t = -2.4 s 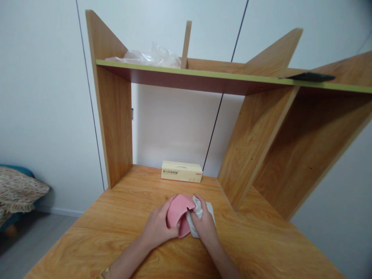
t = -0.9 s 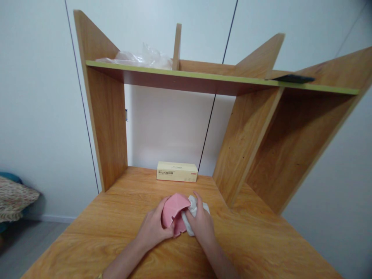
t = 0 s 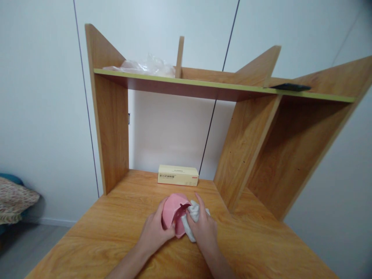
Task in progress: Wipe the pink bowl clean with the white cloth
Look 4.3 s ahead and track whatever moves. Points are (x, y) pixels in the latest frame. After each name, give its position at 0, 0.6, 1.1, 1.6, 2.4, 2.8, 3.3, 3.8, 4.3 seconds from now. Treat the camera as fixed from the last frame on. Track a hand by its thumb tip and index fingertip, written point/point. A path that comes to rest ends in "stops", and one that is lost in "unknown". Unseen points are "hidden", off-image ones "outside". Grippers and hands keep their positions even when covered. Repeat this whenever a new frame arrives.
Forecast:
pink faceted bowl: (176, 215) (173, 215) (179, 223) (182, 211) (174, 217) (180, 211) (177, 221) (178, 213) (177, 221)
left hand: (173, 223)/(168, 198) (170, 221)/(168, 201) (175, 231)/(175, 203) (184, 237)/(170, 197) (171, 222)/(170, 200) (181, 229)/(168, 196) (177, 231)/(173, 202) (178, 230)/(171, 200) (175, 228)/(172, 201)
right hand: (190, 212)/(197, 195) (183, 215)/(195, 195) (191, 214)/(195, 194) (193, 207)/(197, 196) (187, 213)/(191, 199) (191, 211)/(195, 198) (191, 214)/(197, 197) (191, 210)/(199, 196) (190, 215)/(195, 197)

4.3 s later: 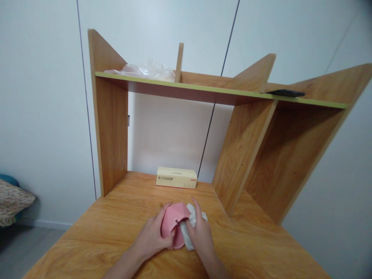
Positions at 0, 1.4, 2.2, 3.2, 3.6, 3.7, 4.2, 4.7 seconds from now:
pink faceted bowl: (175, 224) (176, 217) (179, 214) (175, 214) (173, 221) (174, 224) (176, 215) (157, 201)
white cloth: (191, 222) (191, 227) (192, 229) (189, 230) (189, 229) (189, 231) (188, 234) (190, 231)
left hand: (173, 231)/(171, 203) (177, 233)/(170, 206) (180, 232)/(171, 202) (174, 229)/(168, 202) (172, 232)/(168, 203) (172, 238)/(172, 205) (176, 233)/(170, 204) (151, 199)/(151, 207)
right hand: (188, 218)/(193, 200) (189, 213)/(196, 199) (191, 212)/(196, 200) (187, 212)/(194, 199) (189, 216)/(194, 199) (188, 216)/(192, 199) (189, 212)/(194, 199) (194, 207)/(199, 200)

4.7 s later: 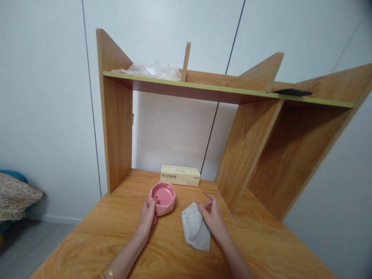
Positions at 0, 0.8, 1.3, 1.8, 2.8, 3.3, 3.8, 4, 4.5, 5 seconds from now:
pink faceted bowl: (163, 198) (174, 197) (218, 208) stops
white cloth: (195, 226) (174, 242) (174, 242) (174, 242) (172, 236) (172, 237) (186, 238) (192, 240) (216, 251) (220, 255)
left hand: (157, 196)/(157, 203) (170, 203)/(166, 198) (169, 208)/(171, 211) (168, 206)/(170, 215) (166, 206)/(166, 220) (167, 209)/(166, 225) (178, 217)/(184, 235) (179, 219)/(188, 237) (180, 235)/(187, 236) (201, 261)/(214, 259)
right hand: (199, 204)/(203, 198) (185, 197)/(181, 192) (230, 211)/(224, 215) (226, 208)/(223, 218) (174, 246)/(173, 253) (173, 253)/(173, 251) (174, 256)/(177, 234) (190, 243)/(188, 234) (246, 261)/(250, 252) (254, 272)/(259, 254)

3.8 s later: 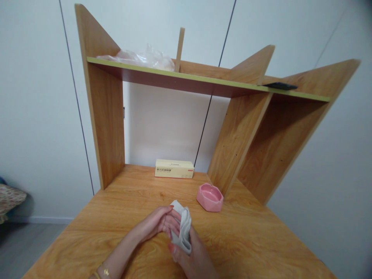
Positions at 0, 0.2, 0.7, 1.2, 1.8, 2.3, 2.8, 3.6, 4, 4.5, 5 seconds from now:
white cloth: (182, 226) (187, 227) (210, 235) (213, 238) (209, 233) (200, 231) (197, 233) (224, 227) stops
left hand: (174, 208)/(180, 224) (175, 210)/(183, 225) (176, 224)/(183, 225) (196, 245)/(208, 242) (214, 271)/(223, 250) (171, 209)/(175, 209) (181, 221)/(186, 212) (172, 208)/(174, 206) (164, 200)/(166, 199) stops
right hand: (171, 244)/(173, 223) (186, 231)/(184, 223) (236, 241)/(239, 233) (242, 249)/(246, 234) (230, 221)/(237, 205) (181, 233)/(180, 208) (208, 234)/(210, 219) (197, 205)/(194, 196) (171, 209)/(169, 205) stops

